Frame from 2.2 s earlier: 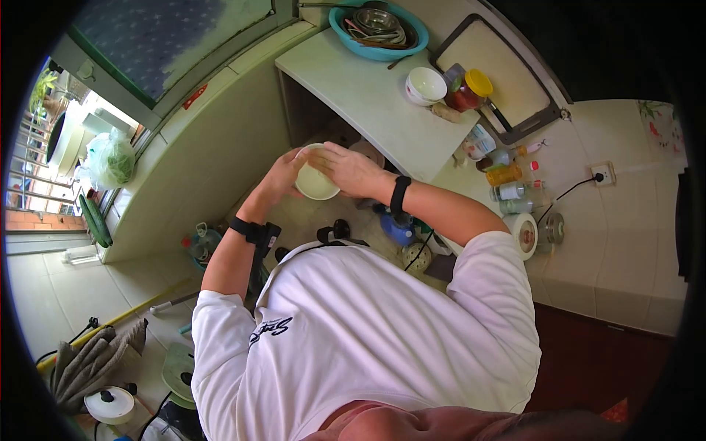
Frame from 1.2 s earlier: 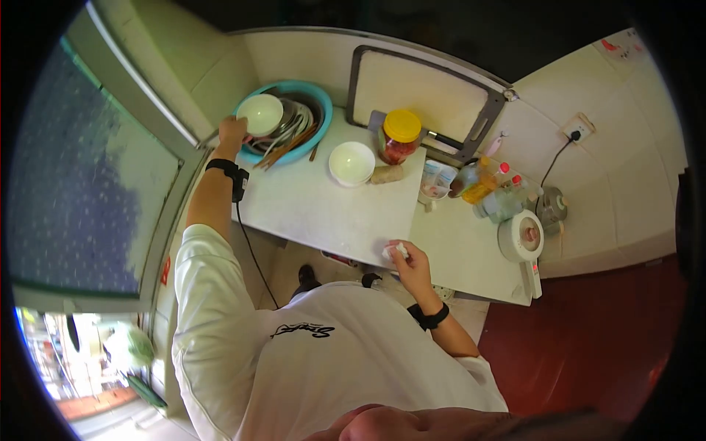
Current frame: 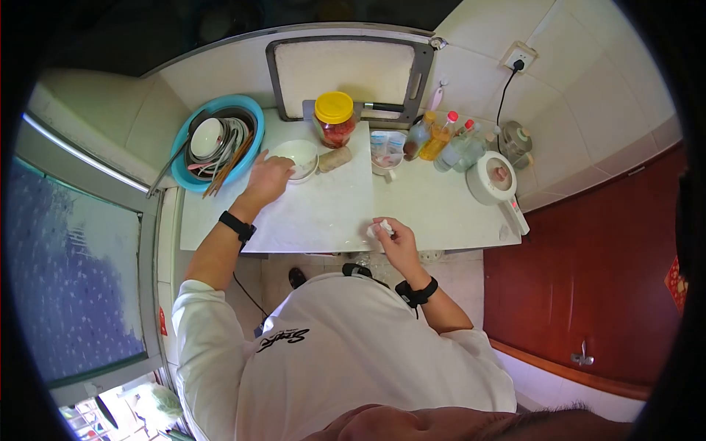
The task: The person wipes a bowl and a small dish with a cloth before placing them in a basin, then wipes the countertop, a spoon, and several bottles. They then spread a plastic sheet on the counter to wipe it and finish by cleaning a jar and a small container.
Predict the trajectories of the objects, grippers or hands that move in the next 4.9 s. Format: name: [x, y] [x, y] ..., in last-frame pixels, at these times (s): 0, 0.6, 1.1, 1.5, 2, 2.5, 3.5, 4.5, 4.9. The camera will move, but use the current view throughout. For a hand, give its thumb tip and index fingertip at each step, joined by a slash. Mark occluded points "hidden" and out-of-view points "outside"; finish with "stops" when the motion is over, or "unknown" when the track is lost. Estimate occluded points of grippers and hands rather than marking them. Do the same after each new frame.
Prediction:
white ceramic bowl with flower print: [291, 160] [295, 261] [241, 324] [246, 345] [243, 335] [247, 325] [279, 341] [270, 350] [241, 324]
small white wiping cloth: [383, 227] [322, 274] [268, 314] [230, 341] [248, 333] hidden hidden hidden hidden
left hand: [292, 174]/[292, 170] [308, 292]/[306, 281] [238, 337]/[231, 321] [230, 354]/[234, 340] [225, 347]/[219, 337] [230, 336]/[225, 325] [249, 334]/[263, 325] [250, 345]/[247, 323] [235, 342]/[222, 321]
right hand: [377, 228]/[374, 223] [305, 251]/[295, 251] [243, 320]/[243, 316] [257, 365]/[230, 355] [274, 360]/[245, 344] [282, 342]/[247, 342] [299, 336]/[266, 349] [276, 339]/[260, 346] [259, 334]/[240, 328]

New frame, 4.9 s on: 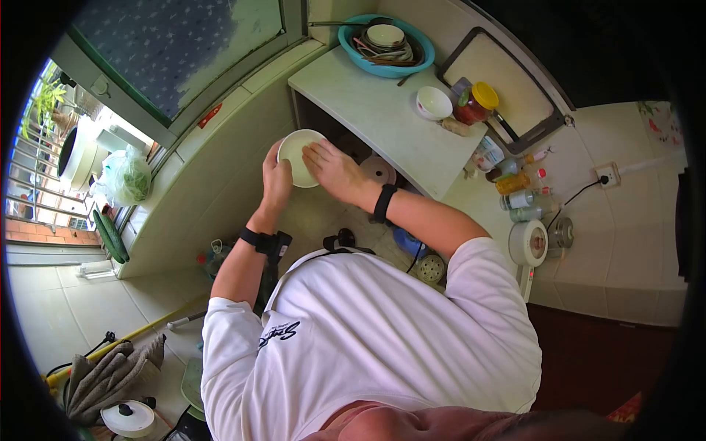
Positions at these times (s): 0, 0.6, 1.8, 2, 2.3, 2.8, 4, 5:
white ceramic bowl with flower print: [302, 158] [304, 192] [279, 151] [297, 149] [296, 162] [316, 184] [305, 178] [302, 158]
small white wiping cloth: hidden hidden [342, 128] [335, 133] [324, 140] [306, 152] [313, 150] hidden
left hand: [286, 164]/[291, 140] [300, 168]/[309, 159] [267, 155]/[273, 146] [296, 162]/[306, 154] [299, 163]/[311, 163] [314, 179]/[318, 175] [309, 155]/[297, 151] [284, 149]/[297, 163]
right hand: [318, 173]/[308, 155] [327, 191]/[314, 183] [332, 143]/[327, 124] [307, 173]/[296, 152] [301, 163]/[286, 143] [311, 151]/[298, 159] [317, 151]/[302, 152] [308, 147]/[295, 122]

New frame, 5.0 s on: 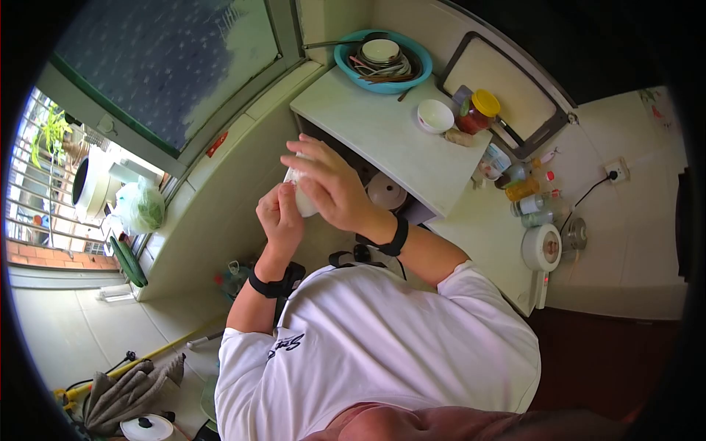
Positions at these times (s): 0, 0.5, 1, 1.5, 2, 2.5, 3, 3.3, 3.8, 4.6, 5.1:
white ceramic bowl with flower print: [302, 190] [296, 176] [302, 163] [302, 167] [317, 178] [328, 191] [347, 174] [355, 136] [372, 34] [380, 47] [380, 47]
white ceramic bowl: [435, 116] [435, 116] [435, 116] [435, 116] [435, 116] [435, 116] [435, 116] [435, 116] [435, 116] [437, 120] [396, 141]
small white wiping cloth: hidden hidden hidden hidden hidden [361, 147] [383, 172] [392, 183] [424, 177] [440, 180] [439, 152]
left hand: [284, 183]/[298, 195] [253, 165]/[275, 152] [264, 167]/[285, 156] [268, 161]/[291, 153] [285, 158]/[307, 156] [306, 164]/[321, 169] [332, 143]/[345, 145] [335, 112]/[348, 122] [382, 48]/[374, 45] [420, 129]/[425, 128] [396, 146]/[393, 147]
right hand: [304, 182]/[289, 158] [333, 152]/[308, 136] [306, 200]/[297, 174] [303, 190]/[289, 168] [323, 167]/[322, 142] [363, 148]/[370, 149] [354, 149]/[343, 140] [378, 164]/[371, 174] [419, 170]/[412, 176] [435, 170]/[428, 173] [437, 147]/[436, 136]

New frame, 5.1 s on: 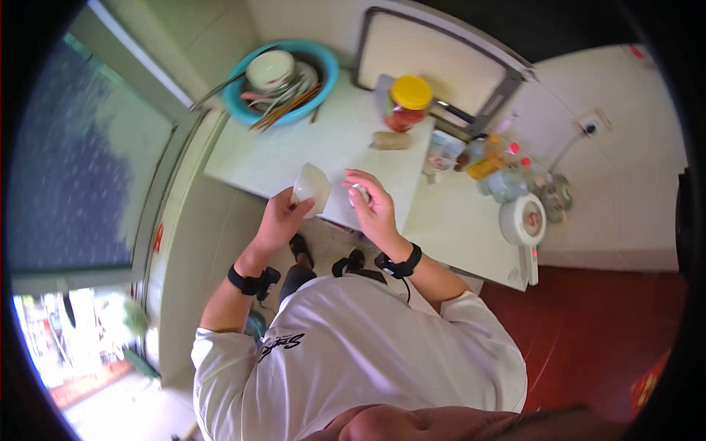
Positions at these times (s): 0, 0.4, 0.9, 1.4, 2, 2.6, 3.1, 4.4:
white ceramic bowl: [311, 190] [273, 260] [233, 345] [201, 319] [214, 319] [224, 310] [229, 297] [247, 290]
small white wiping cloth: [360, 194] [245, 278] [212, 323] hidden hidden hidden hidden hidden
left hand: [309, 202]/[309, 200] [262, 286]/[263, 280] [234, 358]/[234, 347] [184, 343]/[184, 321] [208, 326]/[208, 310] [205, 320]/[210, 304] [251, 315]/[248, 315] [238, 309]/[231, 287]
right hand: [355, 190]/[351, 175] [250, 294]/[236, 289] [212, 319]/[206, 325] [214, 334]/[192, 316] [201, 324]/[186, 316] [227, 329]/[202, 308] [224, 278]/[220, 275] [274, 308]/[238, 302]

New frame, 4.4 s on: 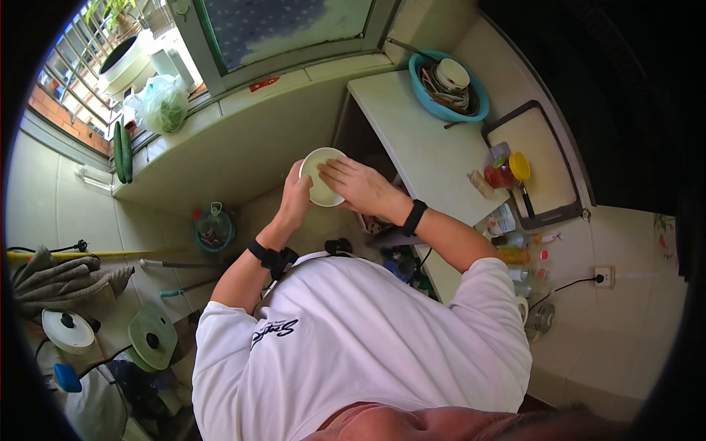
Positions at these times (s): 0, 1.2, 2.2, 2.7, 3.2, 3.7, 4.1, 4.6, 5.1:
white ceramic bowl: [324, 176] [327, 200] [323, 206] [311, 165] [321, 201] [306, 168] [320, 209] [315, 186] [326, 205]
left hand: [309, 180]/[315, 162] [316, 187]/[325, 182] [314, 193]/[323, 183] [289, 168]/[296, 144] [303, 194]/[316, 183] [287, 168]/[298, 148] [306, 199]/[318, 188] [298, 183]/[307, 168] [324, 180]/[327, 181]
right hand: [339, 207]/[322, 174] [347, 209]/[334, 202] [342, 207]/[335, 204] [303, 193]/[299, 182] [343, 203]/[336, 201] [309, 197]/[301, 189] [338, 204]/[320, 200] [315, 221]/[308, 199] [340, 246]/[314, 220]

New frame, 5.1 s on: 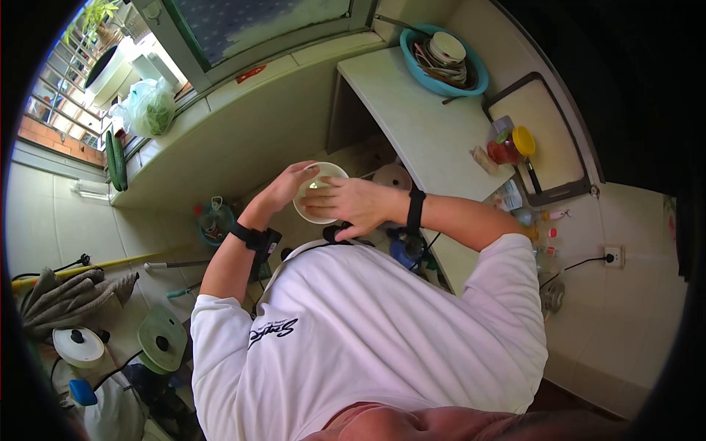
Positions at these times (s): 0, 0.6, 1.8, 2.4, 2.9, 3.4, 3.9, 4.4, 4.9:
white ceramic bowl: [321, 193] [319, 184] [320, 178] [330, 190] [331, 161] [341, 173] [335, 154] [338, 184] [373, 114]
small white wiping cloth: hidden hidden [314, 203] [318, 163] [354, 145] [335, 146] [350, 130] [338, 156] [396, 130]
left hand: [317, 168]/[321, 167] [314, 164]/[319, 164] [309, 158]/[315, 156] [314, 174]/[328, 171] [310, 153]/[322, 137] [324, 160]/[332, 150] [314, 152]/[323, 128] [331, 160]/[338, 142] [348, 103]/[354, 81]
right hand: [338, 235]/[308, 210] [335, 219]/[325, 183] [316, 212]/[312, 201] [327, 167]/[321, 151] [352, 148]/[354, 137] [342, 147]/[343, 140] [342, 138]/[351, 138] [344, 157]/[345, 151] [394, 126]/[383, 126]

